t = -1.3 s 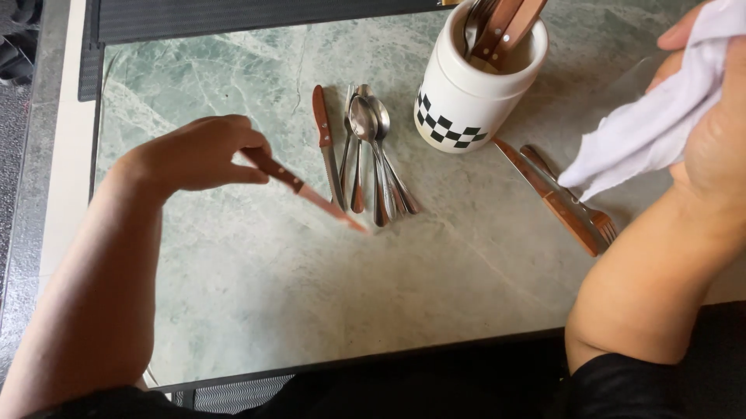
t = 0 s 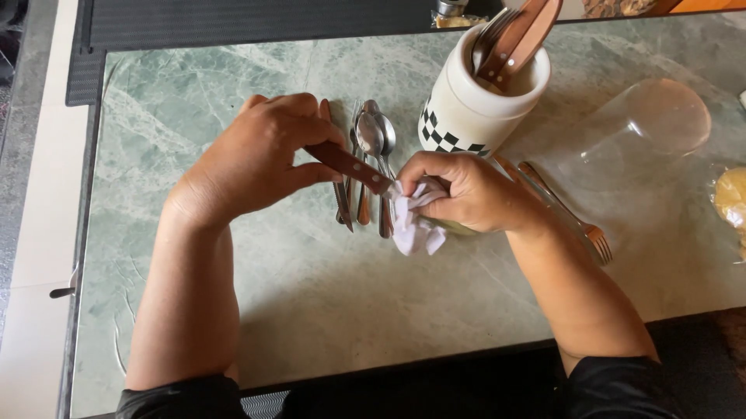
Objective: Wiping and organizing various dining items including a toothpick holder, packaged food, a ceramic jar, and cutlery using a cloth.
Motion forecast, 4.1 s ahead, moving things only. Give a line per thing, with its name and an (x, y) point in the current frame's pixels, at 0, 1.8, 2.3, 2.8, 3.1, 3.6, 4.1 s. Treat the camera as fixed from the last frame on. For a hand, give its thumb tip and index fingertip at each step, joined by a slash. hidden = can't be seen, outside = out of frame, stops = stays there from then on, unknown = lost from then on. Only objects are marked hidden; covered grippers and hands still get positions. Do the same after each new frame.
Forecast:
white cloth: (417, 215) hidden hidden hidden (532, 153) (407, 210) (426, 216)
wooden-handled knife: (382, 185) hidden (495, 20) stops
wooden-handled knife: (338, 186) (338, 186) (338, 186) (325, 148) (360, 122) (373, 152) (365, 133)

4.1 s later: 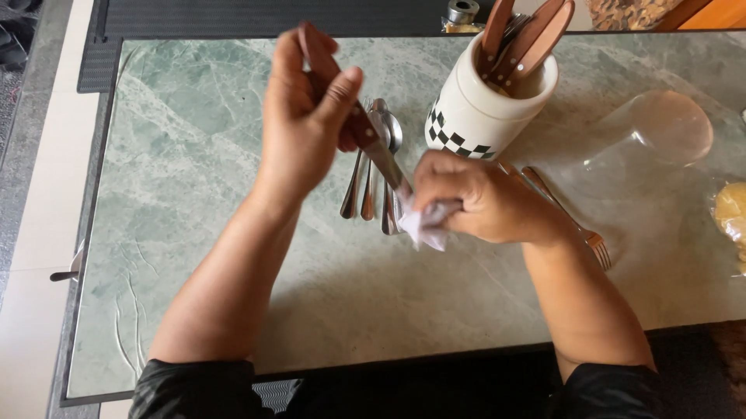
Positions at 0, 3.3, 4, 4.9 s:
white cloth: (427, 221) (638, 142) (448, 166) (456, 200)
wooden-handled knife: (371, 142) (525, 44) stops
metal spoon: hidden (386, 150) (443, 139) (449, 154)
left hand: (354, 68)/(330, 49) (395, 156)/(388, 164) (436, 170)/(431, 166) (447, 177)/(441, 173)
right hand: (422, 231)/(419, 216) (631, 103)/(656, 78) (462, 135)/(472, 126) (487, 129)/(454, 122)

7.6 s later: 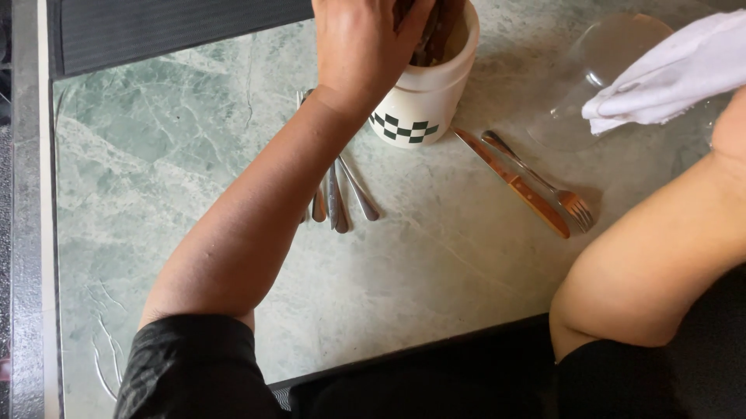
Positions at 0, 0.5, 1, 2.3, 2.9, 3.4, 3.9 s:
white cloth: (670, 79) (642, 77) (594, 74) (364, 125) (394, 90) (342, 165) (319, 183)
metal spoon: hidden (332, 156) (329, 160) (325, 181) (320, 168) (326, 179) (284, 182)

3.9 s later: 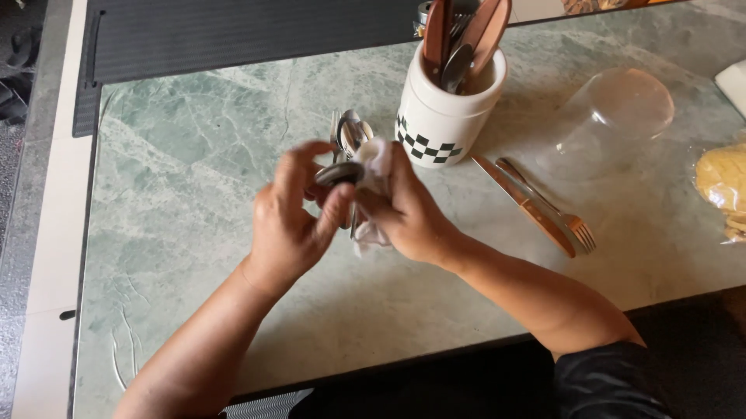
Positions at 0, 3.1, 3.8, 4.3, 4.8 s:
white cloth: (373, 186) hidden (345, 174) (362, 162) (423, 110)
metal spoon: (340, 184) (446, 63) hidden hidden hidden
metal spoon: hidden (350, 132) (346, 178) (351, 193) (365, 192)
left hand: (348, 185)/(329, 160) (347, 136)/(347, 145) (347, 197)/(340, 201) (355, 207)/(352, 209) (363, 210)/(360, 208)

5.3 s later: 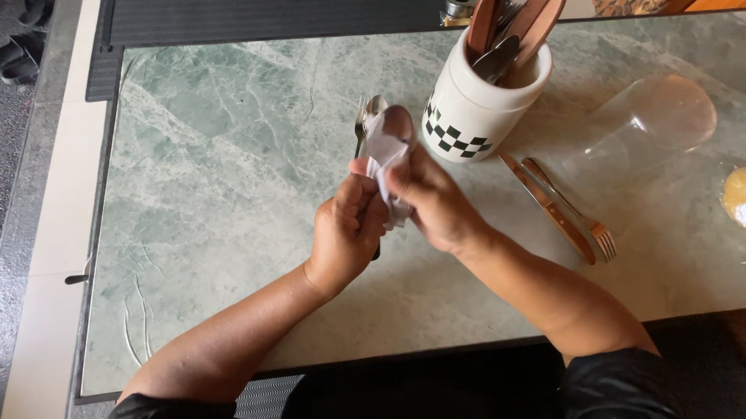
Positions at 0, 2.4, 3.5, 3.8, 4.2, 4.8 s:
white cloth: (387, 165) hidden (736, 110) (491, 68) (365, 166) (362, 202)
metal spoon: (384, 180) hidden (506, 43) hidden hidden hidden
metal spoon: (386, 172) (386, 172) (378, 144) (351, 170) (352, 210) (360, 207)

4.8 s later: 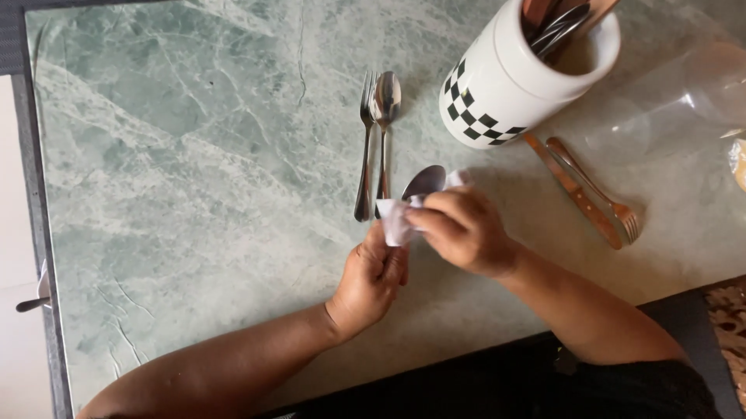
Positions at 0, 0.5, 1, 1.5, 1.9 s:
white cloth: (399, 219) (411, 194) (467, 183) (452, 186) (450, 198)
right hand: (424, 211)/(425, 199) (423, 205)/(427, 191) (458, 188)/(468, 178) (463, 176)/(451, 157) (462, 179)/(437, 153)

